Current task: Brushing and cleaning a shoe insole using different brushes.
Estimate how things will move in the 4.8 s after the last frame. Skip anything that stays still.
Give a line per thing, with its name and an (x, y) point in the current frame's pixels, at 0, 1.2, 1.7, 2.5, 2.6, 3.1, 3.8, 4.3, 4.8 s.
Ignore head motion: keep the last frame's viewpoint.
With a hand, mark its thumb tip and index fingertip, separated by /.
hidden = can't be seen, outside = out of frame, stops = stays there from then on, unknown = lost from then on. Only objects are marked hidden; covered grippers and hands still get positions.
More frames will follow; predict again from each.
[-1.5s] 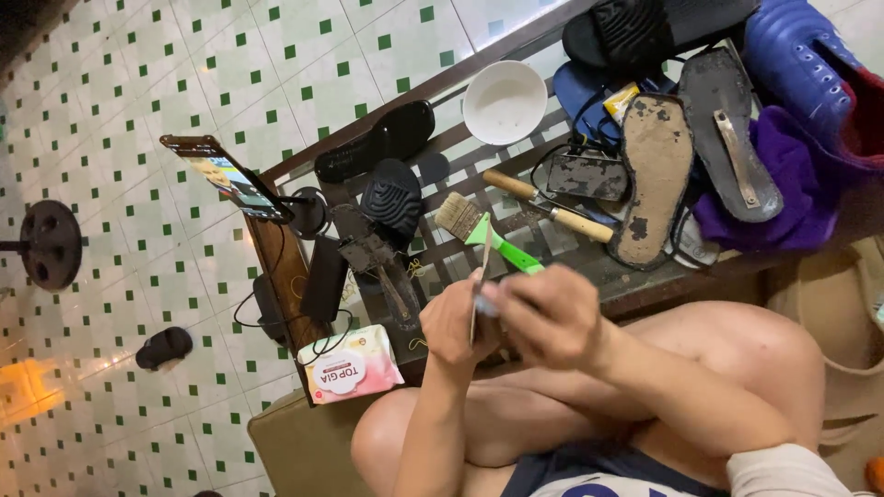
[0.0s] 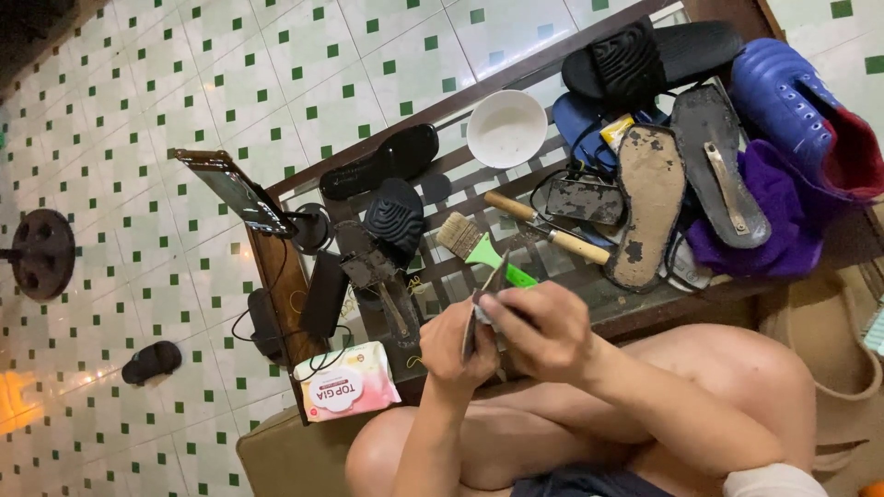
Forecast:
worn blue and tan insole: (478, 306) (465, 309) (460, 308) (487, 320) (489, 319) (474, 338) (459, 359) (464, 355) (467, 341)
small piece of sandpaper: (483, 312) (500, 251) (487, 279) (504, 250) (507, 249) (488, 272) (493, 276) (495, 276) (492, 261)
left hand: (481, 320)/(484, 292) (463, 313)/(471, 301) (460, 305)/(470, 297) (406, 285)/(437, 262) (405, 281)/(437, 261) (470, 289)/(458, 278) (495, 326)/(485, 305) (489, 334)/(494, 291) (480, 341)/(497, 282)
right hand: (506, 311)/(493, 301) (509, 279)/(492, 265) (505, 286)/(488, 272) (518, 266)/(502, 257) (521, 266)/(505, 254) (510, 288)/(492, 278) (526, 281)/(493, 279) (516, 284)/(494, 280) (506, 274)/(488, 257)

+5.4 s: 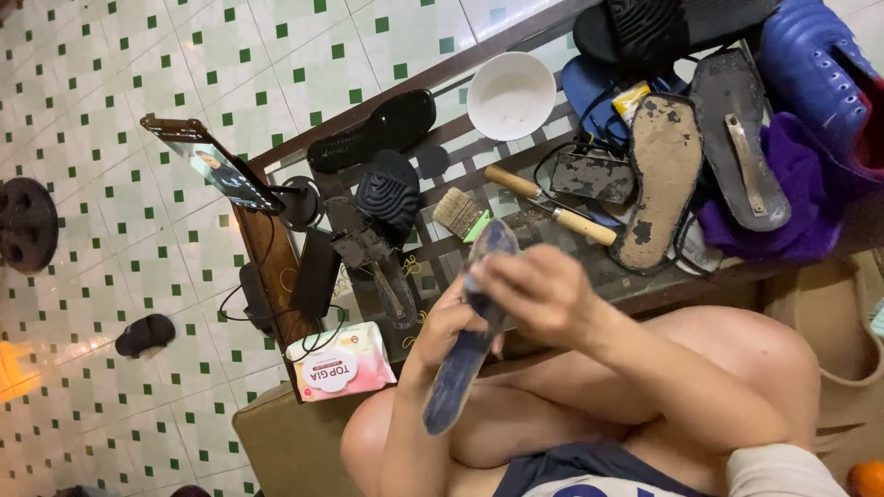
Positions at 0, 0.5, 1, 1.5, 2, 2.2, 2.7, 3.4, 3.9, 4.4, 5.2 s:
worn blue and tan insole: (470, 331) (473, 334) (481, 328) (483, 327) (489, 318) (484, 324) (484, 323) (481, 326) (479, 322) (487, 318) (481, 312)
small piece of sandpaper: (474, 283) (480, 256) (499, 232) (477, 282) (499, 209) (475, 279) (500, 219) (506, 214) (504, 234) (513, 205) (521, 209)
left hand: (486, 329)/(501, 260) (489, 335)/(504, 256) (494, 330)/(499, 237) (497, 336)/(502, 260) (497, 334)/(497, 241) (495, 327)/(509, 260) (490, 330)/(493, 244) (492, 338)/(496, 247) (493, 335)/(493, 238) (496, 336)/(499, 235) (489, 329)/(491, 237)
right hand: (498, 298)/(479, 269) (489, 275)/(483, 255) (514, 249)/(497, 235) (498, 287)/(476, 268) (512, 243)/(500, 227) (506, 283)/(486, 268) (515, 254)/(497, 232) (515, 253)/(499, 225) (520, 249)/(509, 232) (529, 221)/(515, 201) (530, 226)/(515, 211)

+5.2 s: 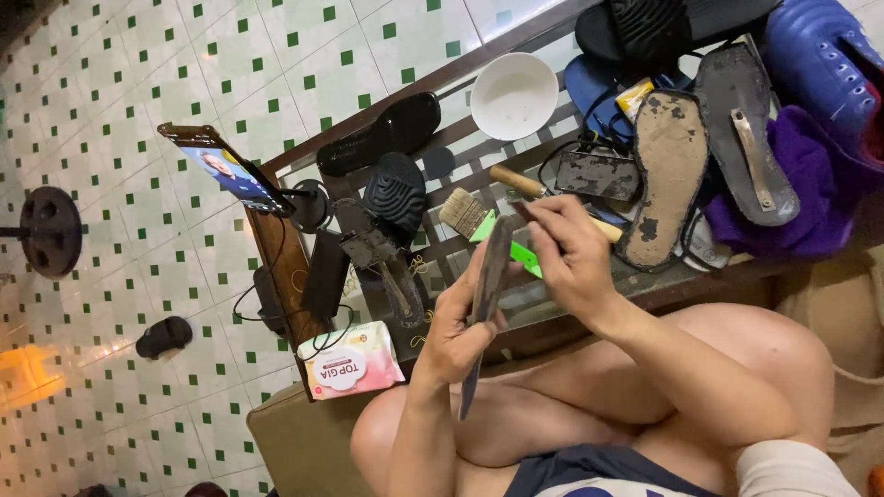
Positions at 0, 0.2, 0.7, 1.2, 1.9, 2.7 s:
worn blue and tan insole: (483, 312) (488, 312) (476, 331) (478, 326) (477, 331) (494, 329)
small piece of sandpaper: (522, 210) (508, 221) (477, 282) (488, 250) (495, 230) (512, 239)
left hand: (492, 329)/(493, 238) (491, 329)/(494, 243) (488, 343)/(509, 287) (490, 333)/(512, 272) (488, 334)/(509, 260) (506, 341)/(524, 251)
right hand: (531, 227)/(516, 212) (525, 236)/(511, 217) (494, 314)/(482, 272) (505, 265)/(485, 247) (510, 247)/(493, 231) (522, 238)/(511, 242)

